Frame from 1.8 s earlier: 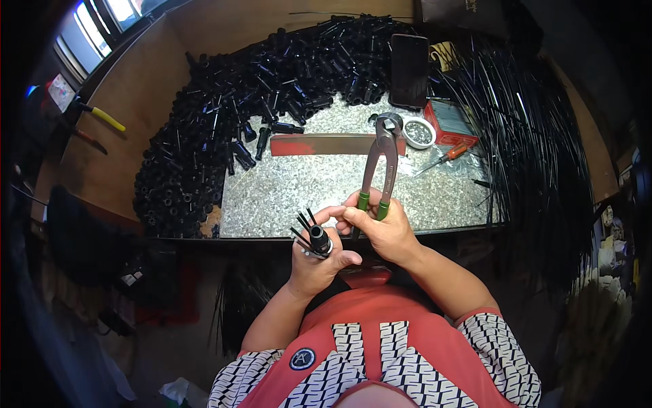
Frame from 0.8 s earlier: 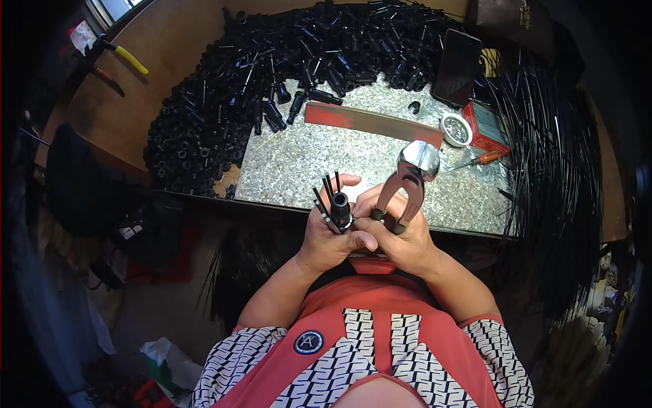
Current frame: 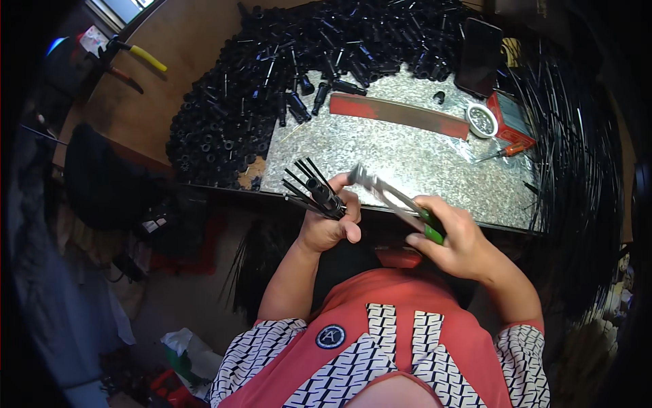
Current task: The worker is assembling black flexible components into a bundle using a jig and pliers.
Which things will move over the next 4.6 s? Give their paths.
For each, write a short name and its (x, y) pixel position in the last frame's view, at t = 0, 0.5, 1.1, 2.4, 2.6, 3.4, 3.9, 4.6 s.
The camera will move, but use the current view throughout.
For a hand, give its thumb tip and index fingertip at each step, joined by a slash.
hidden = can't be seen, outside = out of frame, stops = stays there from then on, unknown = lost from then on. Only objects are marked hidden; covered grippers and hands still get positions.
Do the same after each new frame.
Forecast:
green-handled pincer pliers: (399, 204) (410, 225) (414, 225) (441, 239) (443, 243) (485, 191) stops
black rib bundle with runner: (320, 194) (335, 196) (337, 199) (344, 213) (347, 217) (348, 211) (503, 236) (435, 208)
left hand: (353, 239)/(366, 175) (364, 244)/(383, 202) (373, 245)/(385, 200) (392, 245)/(387, 211) (392, 245)/(391, 223) (218, 174)/(280, 146) (422, 290)/(427, 261) (451, 175)/(450, 165)
right hand: (413, 242)/(415, 204) (440, 240)/(431, 203) (443, 234)/(435, 201) (460, 254)/(443, 223) (458, 259)/(441, 225) (409, 292)/(409, 233) (473, 245)/(478, 241) (423, 247)/(424, 215)

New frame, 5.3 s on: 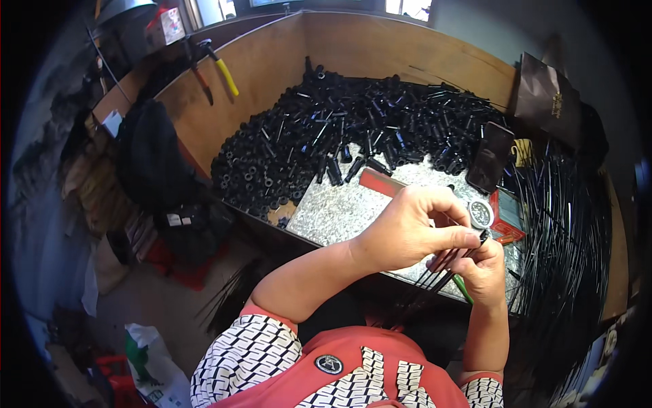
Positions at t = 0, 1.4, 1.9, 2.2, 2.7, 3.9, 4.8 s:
black rib bundle with runner: (433, 280) (429, 267) (427, 259) (429, 259) (430, 260) (440, 251) (417, 254)
small black notched cap: hidden (381, 184) (425, 196) (433, 202) (434, 203) (439, 203) (414, 210)
left hand: (468, 240)/(464, 233) (373, 188)/(379, 170) (415, 209)/(426, 185) (424, 220)/(438, 192) (425, 216)/(435, 198) (445, 205)/(441, 167) (418, 226)/(425, 201)
right hand: (448, 266)/(446, 260) (428, 253)/(437, 245) (425, 241)/(431, 233) (426, 239)/(431, 234) (425, 235)/(423, 230) (428, 241)/(435, 240) (406, 242)/(419, 245)

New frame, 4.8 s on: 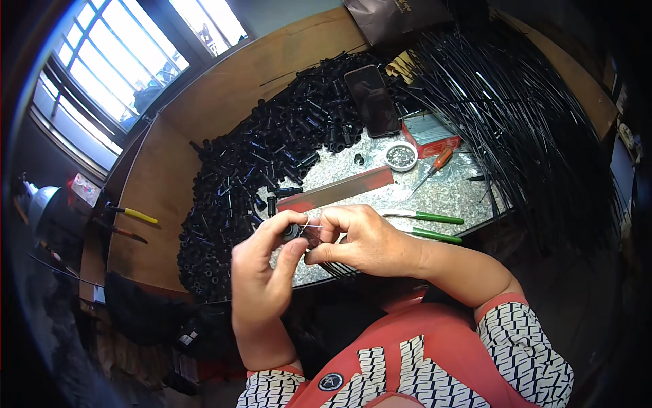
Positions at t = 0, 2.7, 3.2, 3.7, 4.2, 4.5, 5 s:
green-handled pincer pliers: (413, 222) (375, 250) (380, 275) (378, 283) (383, 279) (399, 290) (387, 279)
black rib bundle with runner: (328, 259) (337, 279) (335, 290) (337, 291) (336, 291) (345, 290) (339, 288)
small black notched cap: (290, 232) (333, 272) (332, 286) (335, 286) (334, 286) (343, 286) (337, 283)
left hand: (304, 241)/(297, 216) (370, 269)/(333, 250) (368, 299)/(341, 268) (373, 310)/(353, 276) (368, 313)/(353, 276) (372, 315)/(361, 279) (369, 309)/(354, 272)
right hand: (312, 256)/(332, 245) (400, 242)/(406, 232) (414, 282)/(417, 263) (422, 292)/(411, 265) (423, 286)/(417, 261) (435, 313)/(432, 294) (434, 282)/(405, 267)

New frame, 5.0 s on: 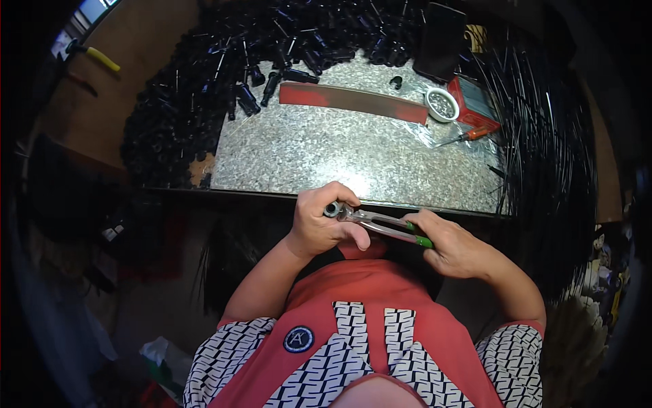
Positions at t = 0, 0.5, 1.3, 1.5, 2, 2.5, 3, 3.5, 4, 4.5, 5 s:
green-handled pincer pliers: (387, 226) (387, 215) (416, 92) (414, 84) (394, 90) (369, 186) (366, 190) (360, 205) (359, 206) (378, 219) (383, 220)
black rib bundle with runner: (332, 216) (321, 212) (321, 229) (316, 226) (314, 209) (326, 208) (325, 202) (318, 211) (292, 202) (312, 204) (318, 206)
small black notched cap: (331, 209) (320, 207) (321, 224) (316, 221) (311, 205) (323, 204) (323, 199) (315, 209) (288, 197) (310, 199) (316, 202)
left hand: (366, 256)/(353, 202) (360, 232)/(345, 187) (362, 254)/(340, 194) (357, 247)/(335, 190) (349, 225)/(323, 170) (356, 232)/(326, 168) (352, 225)/(327, 164) (342, 228)/(315, 167) (323, 227)/(298, 156) (364, 231)/(324, 165) (373, 227)/(328, 168)
right hand: (427, 249)/(406, 220) (410, 229)/(415, 214) (443, 110)/(443, 109) (438, 106)/(439, 102) (390, 127)/(392, 128) (337, 205)/(334, 194) (340, 202)/(340, 195) (338, 213)/(339, 203) (371, 247)/(372, 210) (412, 239)/(395, 202) (420, 229)/(401, 198)

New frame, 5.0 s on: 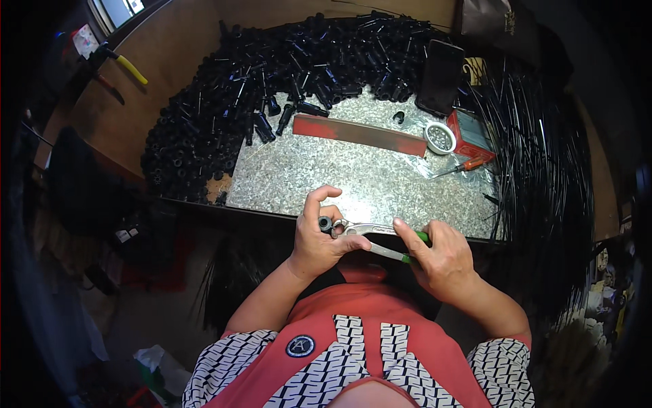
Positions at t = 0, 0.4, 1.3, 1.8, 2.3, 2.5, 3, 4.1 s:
green-handled pincer pliers: (383, 241) (387, 240) (391, 244) (434, 208) (465, 189) stops
black rib bundle with runner: (326, 226) (328, 222) (326, 223) (272, 214) hidden hidden hidden hidden
small black notched cap: (324, 222) (327, 217) (325, 219) (262, 205) hidden hidden hidden hidden
left hand: (374, 247)/(337, 193) (372, 235)/(339, 188) (362, 227)/(337, 187) (253, 212)/(253, 152) unknown
right hand: (417, 252)/(400, 222) (415, 263)/(400, 224) (414, 267)/(398, 234) (417, 238)/(425, 197) (517, 211)/(524, 211) (545, 231)/(548, 235) (528, 218)/(537, 219) (539, 220)/(543, 222)

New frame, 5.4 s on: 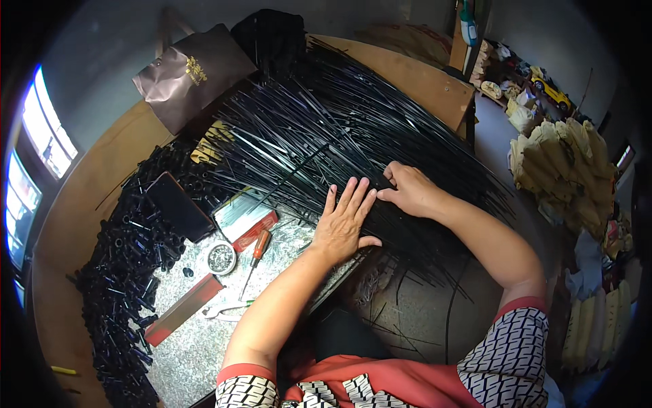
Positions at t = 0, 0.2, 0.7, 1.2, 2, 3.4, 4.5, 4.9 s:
wired set of black ribs: (351, 163) (351, 161) (354, 158) hidden hidden (344, 149) (328, 95) (328, 68)
right hand: (381, 192)/(389, 175) (380, 185)/(387, 171) (376, 179)/(385, 171) (525, 262)/(513, 263) (487, 255)/(465, 254) (349, 161)/(361, 165) (355, 108)/(357, 103) (354, 82)/(365, 75)

